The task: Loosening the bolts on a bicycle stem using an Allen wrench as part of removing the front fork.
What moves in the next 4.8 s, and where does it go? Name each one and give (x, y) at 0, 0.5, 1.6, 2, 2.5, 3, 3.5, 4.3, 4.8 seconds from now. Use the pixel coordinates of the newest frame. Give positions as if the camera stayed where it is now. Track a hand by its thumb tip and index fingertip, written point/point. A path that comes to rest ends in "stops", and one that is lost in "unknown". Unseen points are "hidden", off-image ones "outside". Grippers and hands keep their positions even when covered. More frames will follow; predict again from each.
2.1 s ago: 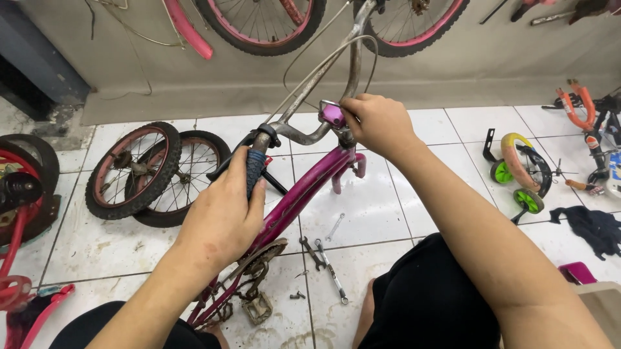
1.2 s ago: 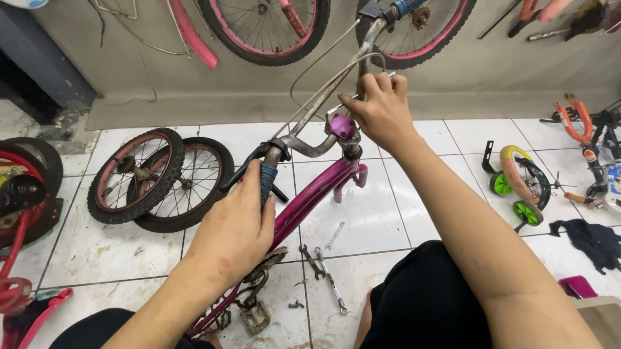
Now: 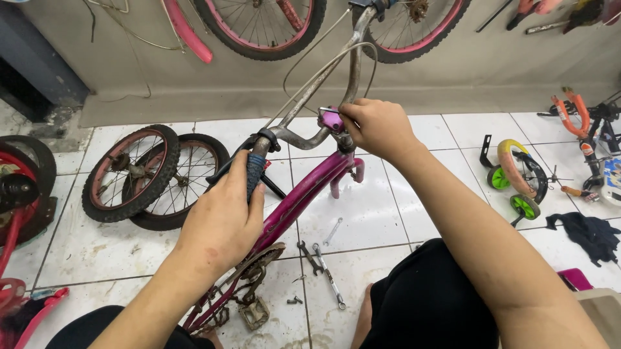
silver Allen wrench: (335, 111) (333, 111) (351, 87) (336, 112) (332, 114) (345, 90) (327, 131) (322, 135) (342, 118)
left hand: (256, 187)/(242, 155) (256, 188)/(241, 154) (267, 193)/(254, 159) (256, 185)/(243, 155) (254, 186)/(242, 152) (259, 193)/(247, 158) (259, 191)/(247, 157) (256, 190)/(245, 157) (253, 184)/(242, 152)
right hand: (344, 119)/(342, 115) (344, 120)/(340, 115) (360, 92)/(358, 89) (345, 120)/(343, 116) (342, 125)/(338, 122) (351, 93)/(350, 90) (321, 121)/(329, 118) (322, 121)/(321, 117) (325, 103)/(323, 99)

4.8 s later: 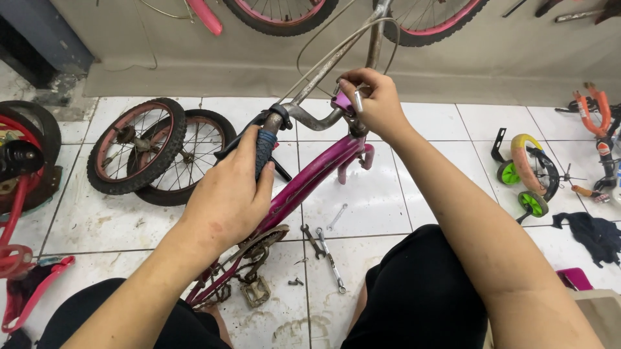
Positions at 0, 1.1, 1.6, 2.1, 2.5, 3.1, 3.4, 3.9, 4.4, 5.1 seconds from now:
silver Allen wrench: (358, 101) (301, 273) (299, 264) (448, 89) (534, 44) (451, 79) (429, 60) (384, 83) (360, 71) (340, 60)
magenta bicycle frame with handlebars: (331, 159) hidden (305, 176) (341, 165) (361, 173) (355, 176) (342, 160) (319, 144) (311, 141) (307, 141)
small dark stem bolt: hidden (309, 278) (296, 292) stops
right hand: (342, 84)/(340, 79) (309, 285)/(314, 285) (309, 268)/(319, 266) (451, 99)/(455, 102) (494, 55)/(487, 73) (440, 77)/(436, 84) (416, 60)/(416, 71) (380, 87)/(384, 81) (372, 78)/(368, 80) (359, 77)/(348, 66)

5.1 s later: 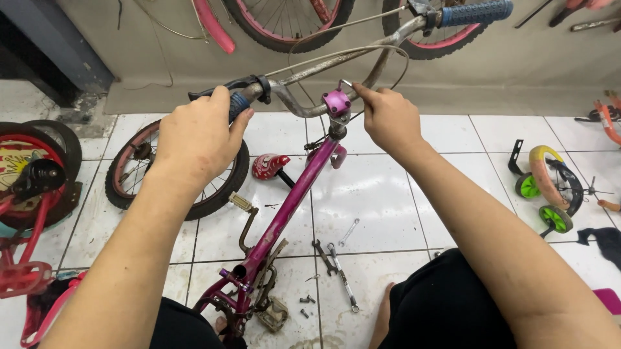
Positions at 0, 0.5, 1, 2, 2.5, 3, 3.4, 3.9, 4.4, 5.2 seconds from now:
silver Allen wrench: (349, 84) (349, 85) (348, 84) (338, 85) (343, 83) (341, 85) (343, 86) (409, 107) (402, 117) (403, 111)
left hand: (245, 114)/(222, 114) (249, 117)/(223, 120) (249, 120)/(226, 120) (248, 120)/(226, 122) (256, 121)/(228, 125) (255, 121)/(228, 123) (256, 122)/(229, 123) (254, 121)/(227, 124) stops
right hand: (369, 100)/(357, 90) (369, 103)/(354, 89) (364, 104)/(352, 89) (343, 92)/(340, 84) (345, 84)/(343, 83) (344, 86)/(341, 84) (345, 85)/(343, 83) (342, 87)/(344, 86) (338, 88)/(347, 90) (334, 85)/(348, 92)

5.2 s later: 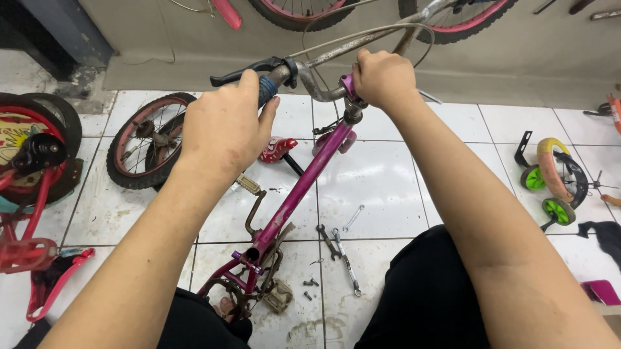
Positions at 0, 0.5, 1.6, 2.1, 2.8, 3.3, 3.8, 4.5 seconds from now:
silver Allen wrench: (426, 95) hidden (365, 67) (365, 67) (440, 77) (438, 73) (439, 93) hidden
left hand: (274, 100)/(247, 100) (277, 104)/(251, 103) (281, 104)/(252, 105) (281, 107)/(251, 105) (280, 111)/(250, 103) (279, 111)/(249, 103) (279, 107)/(250, 102) (284, 109)/(264, 105)
right hand: (355, 65)/(369, 73) (359, 68)/(370, 74) (374, 68)/(364, 65) (370, 68)/(361, 66) (373, 69)/(360, 64) (371, 69)/(360, 65) (371, 66)/(363, 61) (371, 72)/(375, 75)

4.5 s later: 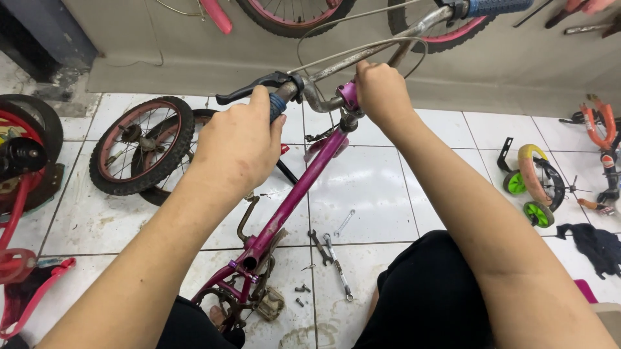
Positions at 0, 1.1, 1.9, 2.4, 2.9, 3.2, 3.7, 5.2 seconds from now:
left hand: (280, 117)/(260, 113) (278, 124)/(263, 113) (281, 123)/(264, 108) (268, 129)/(258, 114) (271, 129)/(251, 120) (279, 128)/(258, 122) stops
right hand: (363, 80)/(367, 83) (356, 79)/(354, 77) (374, 85)/(383, 95) (373, 88)/(384, 107) (373, 85)/(393, 95) (378, 86)/(393, 100) (380, 94)/(379, 91) (375, 98)/(366, 81)

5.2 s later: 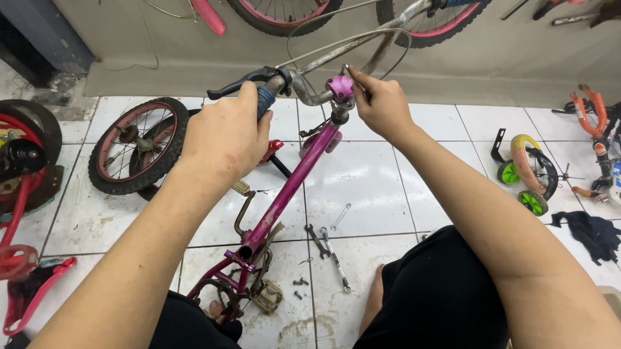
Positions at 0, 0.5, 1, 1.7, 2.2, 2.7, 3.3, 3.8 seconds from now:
silver Allen wrench: (348, 73) (350, 74) (346, 73) (345, 73) (349, 66) (355, 72) (365, 73) (363, 69)
left hand: (263, 114)/(248, 103) (263, 114)/(247, 100) (262, 115)/(247, 100) (261, 114)/(248, 102) (265, 114)/(247, 110) (267, 115)/(247, 110) (259, 120)/(241, 111) (260, 130)/(239, 113)
right hand: (359, 87)/(351, 71) (359, 89)/(350, 73) (359, 88)/(348, 76) (365, 86)/(351, 75) (372, 79)/(354, 64) (365, 81)/(358, 70) (387, 65)/(395, 87) (381, 60)/(388, 79)

